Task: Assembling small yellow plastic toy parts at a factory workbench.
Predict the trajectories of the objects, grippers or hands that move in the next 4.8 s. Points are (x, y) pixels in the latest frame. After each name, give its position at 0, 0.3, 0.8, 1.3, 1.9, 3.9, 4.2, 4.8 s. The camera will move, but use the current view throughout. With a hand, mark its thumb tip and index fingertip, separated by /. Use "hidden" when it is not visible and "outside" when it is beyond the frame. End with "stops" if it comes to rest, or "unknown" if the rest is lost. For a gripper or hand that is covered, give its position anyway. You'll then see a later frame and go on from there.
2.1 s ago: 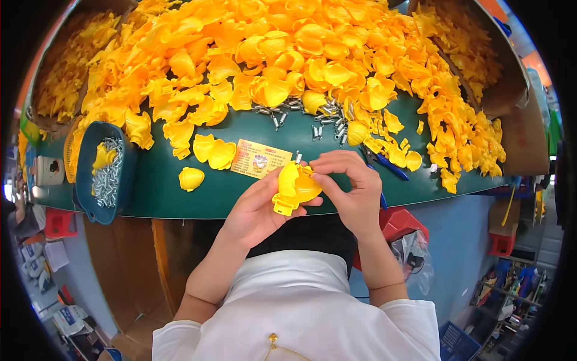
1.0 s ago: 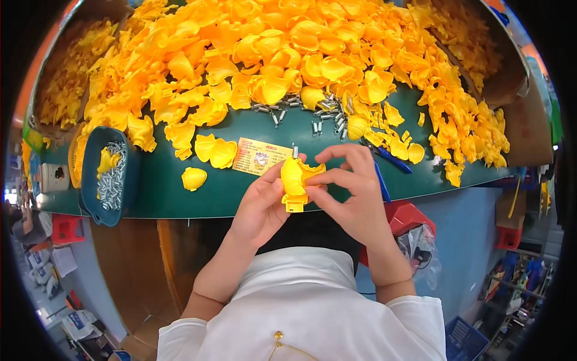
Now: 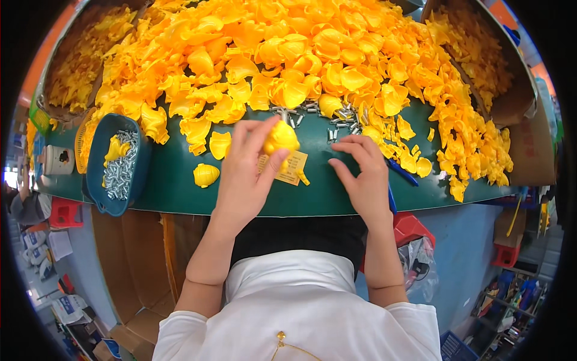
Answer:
yellow toy shell half with metal pin: (281, 141) (257, 155) (282, 179) (287, 181) (305, 213) (304, 205) (299, 191) (291, 175)
small yellow plastic limb piece: (303, 178) (304, 173) (316, 164) (303, 169) hidden hidden hidden hidden
yellow toy dinosaur shell half: hidden hidden hidden hidden hidden (339, 146) (349, 138) (336, 172)
left hand: (284, 155)/(281, 125) (238, 153)/(253, 128) (255, 168)/(284, 155) (267, 169)/(295, 157) (272, 183)/(317, 196) (277, 209)/(305, 173) (278, 195)/(301, 159) (273, 180)/(291, 147)
right hand: (336, 165)/(338, 151) (318, 188)/(317, 176) (329, 171)/(327, 160) (316, 185)/(309, 173) (326, 209)/(324, 200) (346, 175)/(351, 142) (355, 163)/(361, 137) (349, 193)/(347, 179)

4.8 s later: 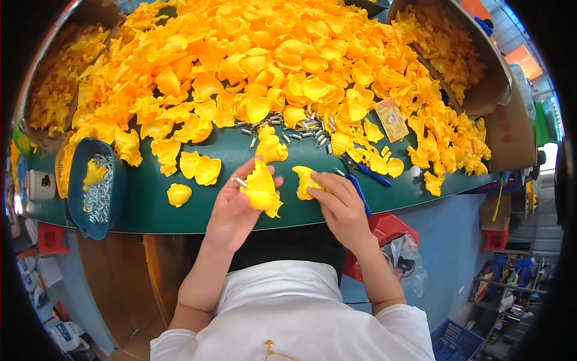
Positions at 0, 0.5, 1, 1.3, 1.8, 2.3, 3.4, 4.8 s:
yellow toy shell half with metal pin: (261, 190) (266, 206) (265, 207) (267, 206) (270, 200) (264, 203) (256, 207) (138, 266)
yellow toy dinosaur shell half: (307, 182) (287, 200) (284, 202) (281, 203) (273, 198) (266, 200) (259, 205) (139, 264)
left hand: (243, 196)/(260, 161) (269, 234)/(260, 175) (272, 234)/(260, 173) (279, 234)/(263, 173) (248, 203)/(260, 173) (258, 209)/(261, 175) (227, 214)/(238, 183) (105, 279)/(141, 263)
right hand: (322, 201)/(318, 188) (289, 222)/(291, 180) (284, 223)/(286, 187) (283, 222)/(282, 190) (278, 220)/(289, 187) (271, 221)/(285, 197) (267, 228)/(274, 197) (248, 215)/(246, 202)

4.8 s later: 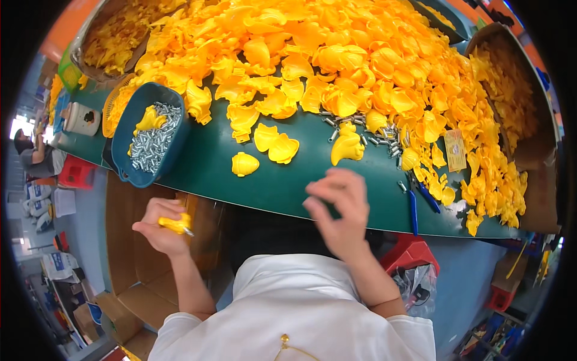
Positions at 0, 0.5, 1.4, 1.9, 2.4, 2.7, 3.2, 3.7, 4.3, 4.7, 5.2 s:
yellow toy dinosaur shell half: (243, 120) (243, 120) (295, 151) (321, 170) (322, 177) (321, 185) (282, 185) (258, 177) (309, 185) (309, 183) (307, 194)
small silver metal pin: hidden hidden hidden (345, 168) (337, 169) (334, 174) (277, 161) (248, 149) (305, 156) (302, 154) hidden
yellow curved plastic belly piece: hidden hidden hidden hidden hidden hidden hidden (296, 127) (327, 163) (330, 166) (313, 177)
left hand: (135, 228)/(178, 221) (222, 162)/(220, 156) (291, 143)/(290, 129) (320, 163)/(330, 157) (324, 171)/(329, 166) (325, 182)/(330, 175) (265, 191)/(284, 160) (234, 200)/(253, 151) (296, 206)/(301, 158) (301, 204)/(300, 159) (264, 157)/(314, 158)
right hand: (312, 203)/(315, 190) (352, 172)/(346, 153) (361, 130)/(362, 124) (343, 174)/(343, 164) (340, 172)/(340, 168) (340, 173)/(340, 168) (304, 111)/(306, 104) (308, 128)/(303, 112) (329, 169)/(334, 163) (334, 172)/(341, 168) (325, 179)/(312, 164)

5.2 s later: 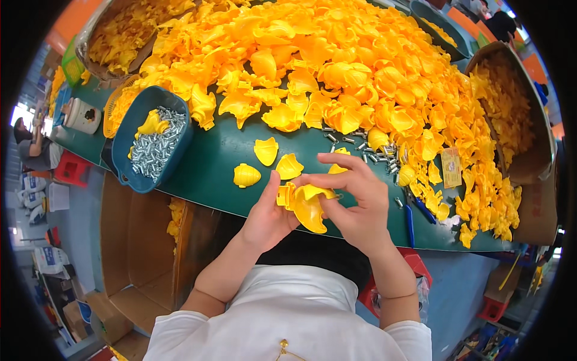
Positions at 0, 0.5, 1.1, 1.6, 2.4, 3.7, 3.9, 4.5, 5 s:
yellow toy dinosaur shell half: (307, 208) (306, 203) (310, 201) (302, 212) (337, 218) (312, 207) (314, 210) (327, 227) (334, 229)
small silver metal pin: hidden hidden hidden (332, 217) (340, 194) (304, 181) (310, 181) (328, 200) (336, 203)
yellow curved plastic belly piece: (315, 192) (310, 187) (314, 186) (307, 202) hidden hidden hidden hidden hidden
yellow ribbed plastic belly piece: (407, 175) (407, 175) (407, 175) (407, 175) (407, 175) (407, 175) (407, 175) (407, 175) (379, 184)
left hand: (267, 170)/(315, 173) (271, 166)/(316, 169) (277, 161)/(320, 169) (282, 170)/(324, 191) (321, 216)/(341, 200) (287, 194)/(309, 181) (288, 196)/(314, 184) (305, 210)/(330, 199) (315, 211)/(336, 203)
right hand: (326, 195)/(315, 179) (326, 189)/(315, 180) (325, 186)/(317, 177) (323, 213)/(307, 192) (393, 192)/(393, 182) (403, 162)/(406, 155) (425, 168)/(427, 164) (427, 180)/(431, 176) (391, 169)/(396, 159)

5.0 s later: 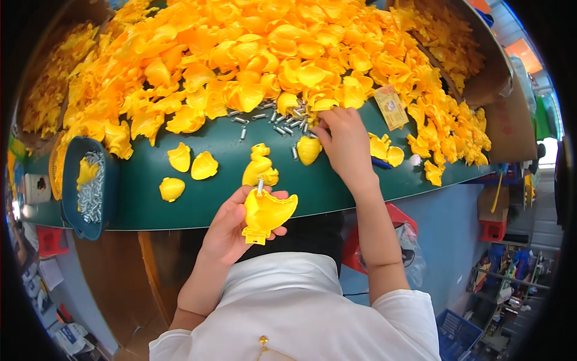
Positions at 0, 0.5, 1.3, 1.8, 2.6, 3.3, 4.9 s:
yellow toy dinosaur shell half: (259, 167) (259, 167) (259, 167) (259, 167) (240, 160) (284, 184) (283, 184)
yellow toy dinosaur shell half: (268, 214) (280, 191) (263, 204) (236, 217) (205, 214) (218, 208) (240, 209)
small silver metal pin: (261, 187) (269, 166) (255, 176) (228, 188) (176, 212) (190, 207) (222, 216)
small yellow plastic limb piece: hidden (295, 139) (275, 180) hidden hidden hidden hidden
yellow ribbed plastic belly piece: (308, 150) (294, 152) stops
left hand: (236, 203)/(265, 185) (267, 191)/(274, 165) (240, 200)/(259, 181) (204, 209)/(236, 190) (179, 228)/(203, 182) (195, 225)/(213, 178) (231, 234)/(226, 177)
right hand: (319, 130)/(320, 117) (304, 144)/(308, 137) (287, 187)/(283, 179) (272, 212)/(254, 196) (254, 173)/(238, 163) (280, 199)/(295, 170) (287, 203)/(292, 172)

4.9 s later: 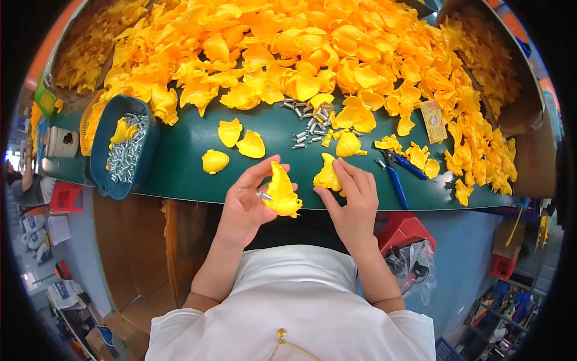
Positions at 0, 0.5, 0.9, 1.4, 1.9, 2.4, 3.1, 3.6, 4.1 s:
yellow toy dinosaur shell half: (328, 175) (311, 200) (307, 195) (295, 199) (290, 194) (278, 197) (281, 199) (148, 226) hidden
yellow toy dinosaur shell half: (282, 192) (294, 201) (297, 195) (293, 201) (288, 196) (277, 203) (280, 204) (149, 227) hidden
small silver metal pin: (264, 196) (291, 217) (290, 197) (261, 188) (256, 188) (295, 200) (305, 205) hidden hidden
left hand: (273, 214)/(273, 159) (300, 236)/(296, 170) (304, 217)/(297, 168) (289, 213)/(290, 177) (288, 212)/(282, 168) (288, 214)/(280, 188) (286, 208)/(279, 194) (129, 205)/(133, 200) (232, 101)/(235, 89)
right hand: (326, 195)/(337, 165) (313, 224)/(313, 184) (304, 216)/(308, 176) (298, 223)/(310, 185) (299, 220)/(310, 192) (289, 216)/(287, 184) (287, 214)/(295, 203) (289, 193)/(287, 179) (302, 152)/(302, 144)

